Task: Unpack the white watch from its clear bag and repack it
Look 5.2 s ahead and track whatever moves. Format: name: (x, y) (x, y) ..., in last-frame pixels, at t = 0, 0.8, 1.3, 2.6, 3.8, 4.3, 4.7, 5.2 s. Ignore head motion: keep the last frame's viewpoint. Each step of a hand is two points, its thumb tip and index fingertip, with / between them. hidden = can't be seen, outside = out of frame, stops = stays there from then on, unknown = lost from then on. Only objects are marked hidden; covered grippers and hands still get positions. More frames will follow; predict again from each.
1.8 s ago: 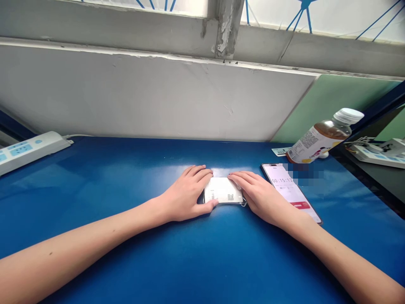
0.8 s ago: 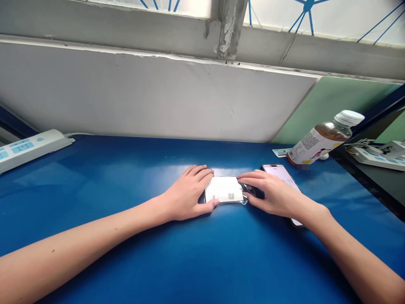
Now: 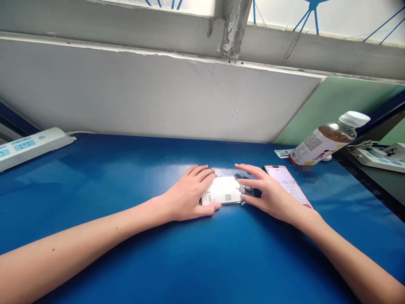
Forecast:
white wristwatch: hidden hidden hidden (242, 186) (243, 183) (251, 160) (239, 172) (232, 155)
left hand: (218, 207)/(219, 180) (218, 204)/(221, 178) (218, 203)/(221, 178) (217, 204)/(220, 178) (216, 202)/(220, 179) (218, 203)/(219, 176) (219, 185)/(217, 152) (225, 181)/(232, 188)
right hand: (242, 194)/(236, 188) (239, 193)/(234, 190) (240, 192)/(237, 189) (240, 195)/(238, 184) (250, 185)/(243, 180) (260, 167)/(254, 158) (252, 175)/(241, 164) (221, 153)/(228, 152)

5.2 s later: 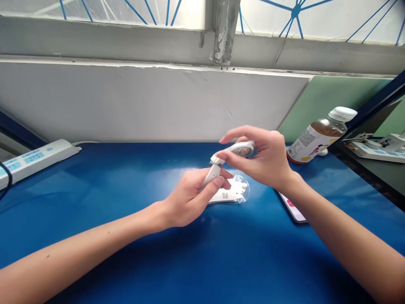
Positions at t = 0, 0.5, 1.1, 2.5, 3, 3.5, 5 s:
white wristwatch: (228, 154) (219, 162) (220, 162) (222, 161) (225, 157) (230, 150) (212, 159)
left hand: (223, 178)/(230, 185) (236, 180)/(251, 194) (227, 178)/(243, 197) (228, 181)/(243, 192) (232, 184)/(247, 197) (229, 174)/(237, 173) (219, 166)/(220, 172)
right hand: (216, 152)/(224, 151) (215, 143)/(198, 155) (214, 148)/(198, 154) (217, 143)/(203, 148) (221, 137)/(209, 134) (233, 122)/(225, 125) (220, 153)/(206, 151)

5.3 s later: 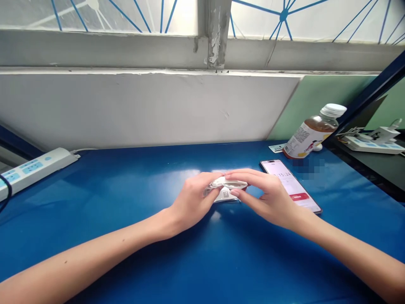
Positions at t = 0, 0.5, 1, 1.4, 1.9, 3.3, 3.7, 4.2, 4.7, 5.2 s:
white wristwatch: (227, 183) (238, 176) (247, 177) (244, 182) (240, 184) (241, 189) (237, 187) (236, 189) hidden hidden
left hand: (220, 185)/(230, 181) (223, 203)/(222, 182) (220, 196)/(224, 177) (222, 199)/(227, 182) (223, 200)/(227, 182) (223, 200)/(226, 182) (223, 200)/(226, 181) (223, 201)/(224, 181) (222, 204)/(225, 181) (222, 205)/(225, 181)
right hand: (234, 193)/(225, 180) (251, 186)/(245, 177) (256, 180)/(252, 176) (250, 187)/(242, 181) (246, 187)/(239, 182) (244, 197)/(235, 172) (244, 195)/(239, 188) (241, 203)/(237, 194) (245, 191)/(239, 187) (243, 200)/(231, 193)

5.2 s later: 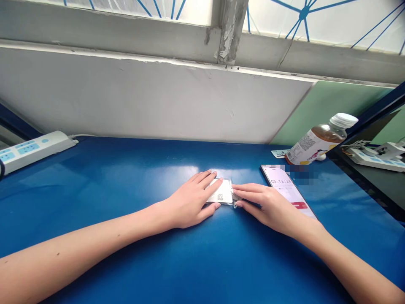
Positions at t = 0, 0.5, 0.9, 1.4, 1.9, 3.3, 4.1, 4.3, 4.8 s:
clear plastic bag with white label: (220, 192) (221, 192) (220, 192) (219, 192) (220, 192) (234, 188) (231, 203) (230, 201) (229, 198)
white wristwatch: hidden hidden hidden hidden hidden (234, 188) (230, 199) (229, 197) (229, 196)
left hand: (218, 206)/(223, 182) (219, 206)/(224, 182) (218, 206)/(223, 183) (219, 205)/(223, 182) (218, 206)/(222, 182) (217, 204)/(228, 183) (221, 217)/(226, 176) (219, 209)/(225, 182) (222, 219)/(221, 178)
right hand: (240, 203)/(228, 195) (238, 201)/(229, 195) (237, 202)/(227, 191) (236, 202)/(226, 190) (236, 202)/(225, 188) (254, 190)/(247, 190) (243, 189)/(232, 176) (238, 214)/(230, 179) (238, 218)/(233, 175)

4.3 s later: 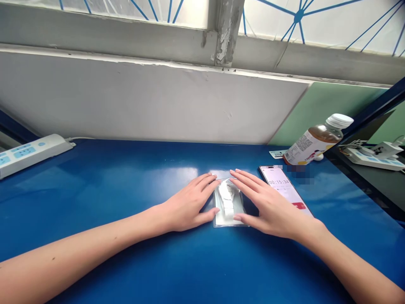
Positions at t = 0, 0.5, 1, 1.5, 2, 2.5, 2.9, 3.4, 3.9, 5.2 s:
clear plastic bag with white label: (228, 203) (227, 200) (227, 199) (226, 199) (226, 198) (224, 197) (224, 193) (225, 194) (223, 191) (219, 189)
white wristwatch: (227, 198) (227, 198) (227, 197) (226, 196) (226, 195) (224, 195) (224, 191) (227, 193) (227, 190) (222, 187)
left hand: (218, 211)/(223, 184) (220, 221)/(220, 180) (222, 221)/(218, 179) (221, 220)/(220, 180) (220, 217)/(217, 179) (218, 215)/(218, 178) (219, 211)/(220, 182) (217, 215)/(221, 183) (212, 206)/(216, 178) (209, 206)/(209, 176)
right hand: (236, 216)/(228, 181) (236, 220)/(231, 176) (239, 222)/(233, 177) (239, 220)/(233, 175) (239, 218)/(232, 176) (236, 219)/(229, 178) (238, 200)/(233, 179) (240, 206)/(232, 179) (241, 206)/(235, 176) (236, 202)/(232, 172)

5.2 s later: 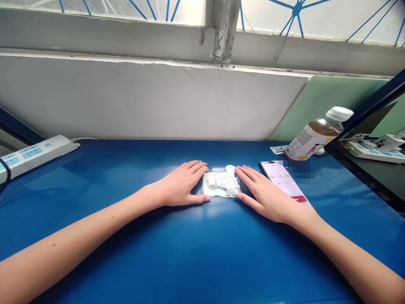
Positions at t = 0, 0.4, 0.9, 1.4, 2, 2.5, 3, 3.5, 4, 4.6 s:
left hand: (212, 201)/(211, 172) (210, 204)/(212, 172) (209, 192)/(211, 172) (207, 194)/(211, 155) (208, 200)/(215, 172) (210, 203)/(215, 176) (212, 209)/(216, 176) (212, 207)/(216, 177) (212, 206)/(216, 177) (217, 207)/(218, 178)
right hand: (238, 196)/(233, 167) (238, 195)/(234, 169) (242, 191)/(228, 177) (247, 182)/(238, 173) (239, 197)/(233, 171) (241, 195)/(233, 173) (238, 197)/(232, 173) (237, 196)/(236, 167) (233, 197)/(236, 166) (236, 190)/(231, 175)

